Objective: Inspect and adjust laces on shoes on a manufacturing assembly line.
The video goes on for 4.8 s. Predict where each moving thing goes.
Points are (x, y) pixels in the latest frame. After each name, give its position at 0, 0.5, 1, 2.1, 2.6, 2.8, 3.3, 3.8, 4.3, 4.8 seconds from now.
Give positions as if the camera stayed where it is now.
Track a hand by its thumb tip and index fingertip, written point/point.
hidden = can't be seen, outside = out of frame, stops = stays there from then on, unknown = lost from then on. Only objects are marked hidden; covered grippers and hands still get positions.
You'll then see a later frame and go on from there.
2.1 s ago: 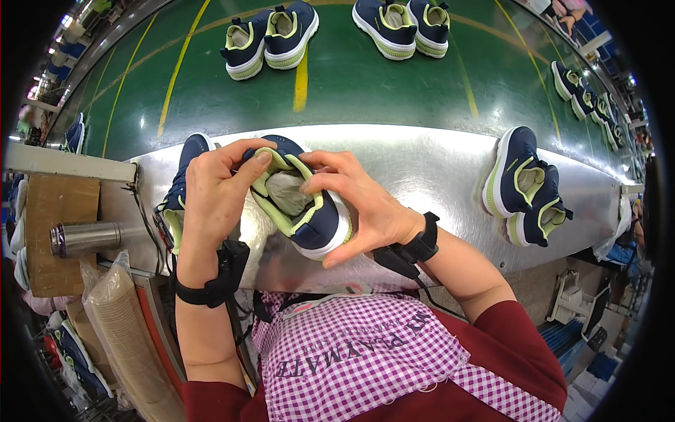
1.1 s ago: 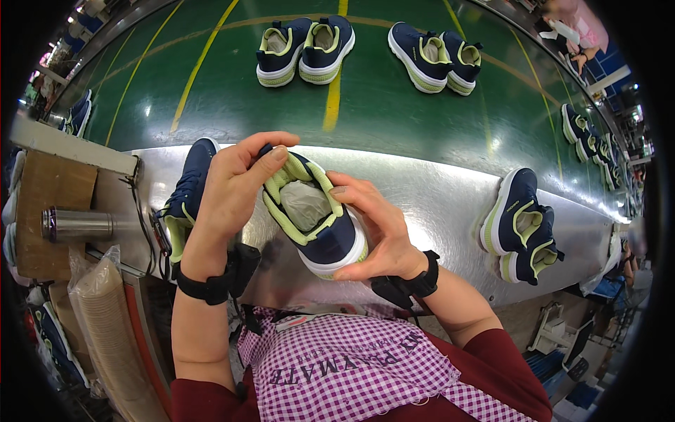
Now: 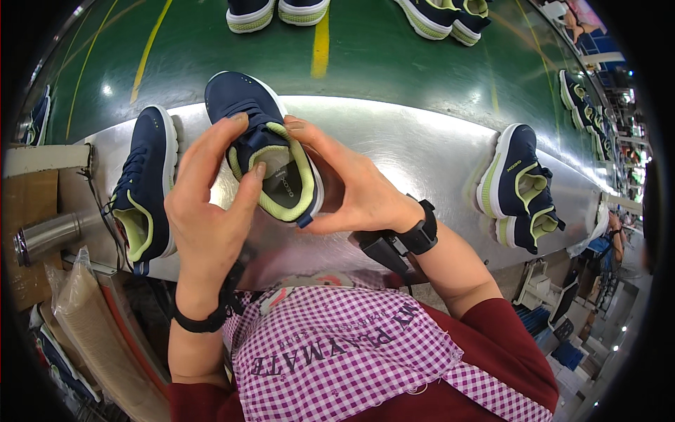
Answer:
navy sneaker with lime lining (right foot): (264, 146) (265, 144) (268, 142) (268, 142) (256, 150) (261, 149) (256, 157) (252, 153) (253, 150) (257, 149)
navy sneaker with lime lining (left foot): (146, 187) (146, 187) (146, 187) (195, 181) (198, 181) (203, 180) (194, 172) (186, 164) stops
left hand: (253, 174)/(237, 122) (252, 159)/(253, 111) (257, 151)/(258, 111) (223, 254)/(209, 252) (231, 252)/(208, 232) (245, 263)/(206, 242) (286, 253)/(256, 208) (280, 234)/(248, 205) (278, 231)/(248, 204) (286, 234)/(265, 216)
right hand: (303, 230)/(283, 130) (304, 223)/(296, 180) (308, 222)/(303, 173) (312, 227)/(304, 184) (292, 235)/(277, 185) (296, 230)/(282, 177) (313, 175)/(302, 150) (304, 161)/(295, 146) (301, 165)/(296, 150) (306, 151)/(300, 145)

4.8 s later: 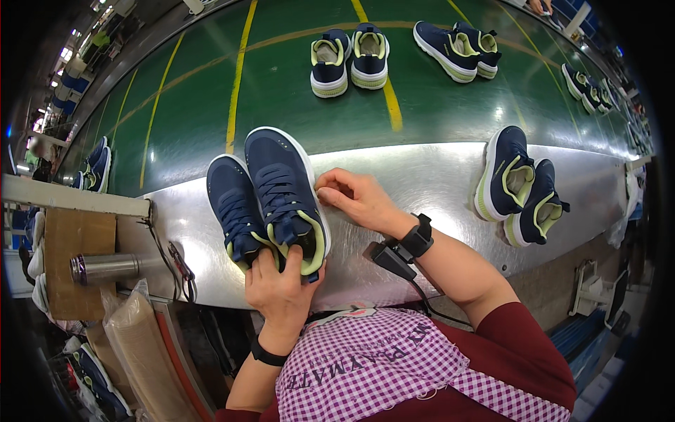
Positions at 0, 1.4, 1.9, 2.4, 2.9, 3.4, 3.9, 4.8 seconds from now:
navy sneaker with lime lining (right foot): (286, 198) (287, 194) (282, 195) (266, 179) stops
navy sneaker with lime lining (left foot): (236, 209) (238, 205) (231, 188) (224, 192) stops
pair of navy sneakers with lime lining: (519, 188) (519, 188) (519, 188) (519, 188) (514, 180) (470, 167) (232, 66) (233, 81)
left hand: (315, 262)/(295, 246) (316, 264)/(300, 246) (279, 259)/(263, 227) (414, 267)/(457, 231) (490, 237)/(502, 201) (461, 224)/(449, 187) (242, 94)/(223, 81) (186, 201)/(185, 188)
right hand: (322, 195)/(318, 192) (318, 191)/(323, 191) (311, 171)/(306, 174) (294, 161)/(291, 164) (281, 170)/(281, 171) (285, 177)/(284, 169) (290, 188)/(288, 179) (299, 187)/(297, 181)

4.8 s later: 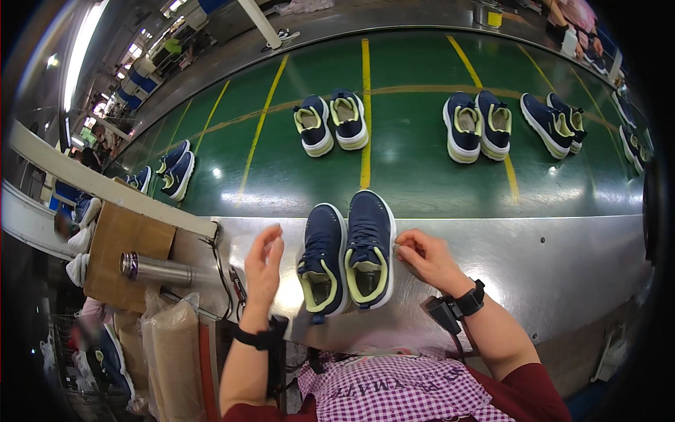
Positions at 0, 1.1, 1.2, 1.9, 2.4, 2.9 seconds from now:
navy sneaker with lime lining (right foot): (369, 248) (367, 248) (369, 250) (361, 252) (351, 248) (349, 249)
navy sneaker with lime lining (left foot): (324, 261) (323, 256) (324, 256) (316, 254) (306, 255) (307, 257)
left hand: (281, 241)/(279, 227) (300, 303)/(302, 280) (307, 309)/(302, 283) (304, 306)/(299, 277) (289, 292)/(297, 264) (291, 284)/(260, 260)
right hand: (401, 249)/(399, 242) (396, 270)/(397, 260) (397, 273)/(400, 264) (392, 271)/(393, 264) (376, 255)/(379, 254) (358, 228)/(357, 225)

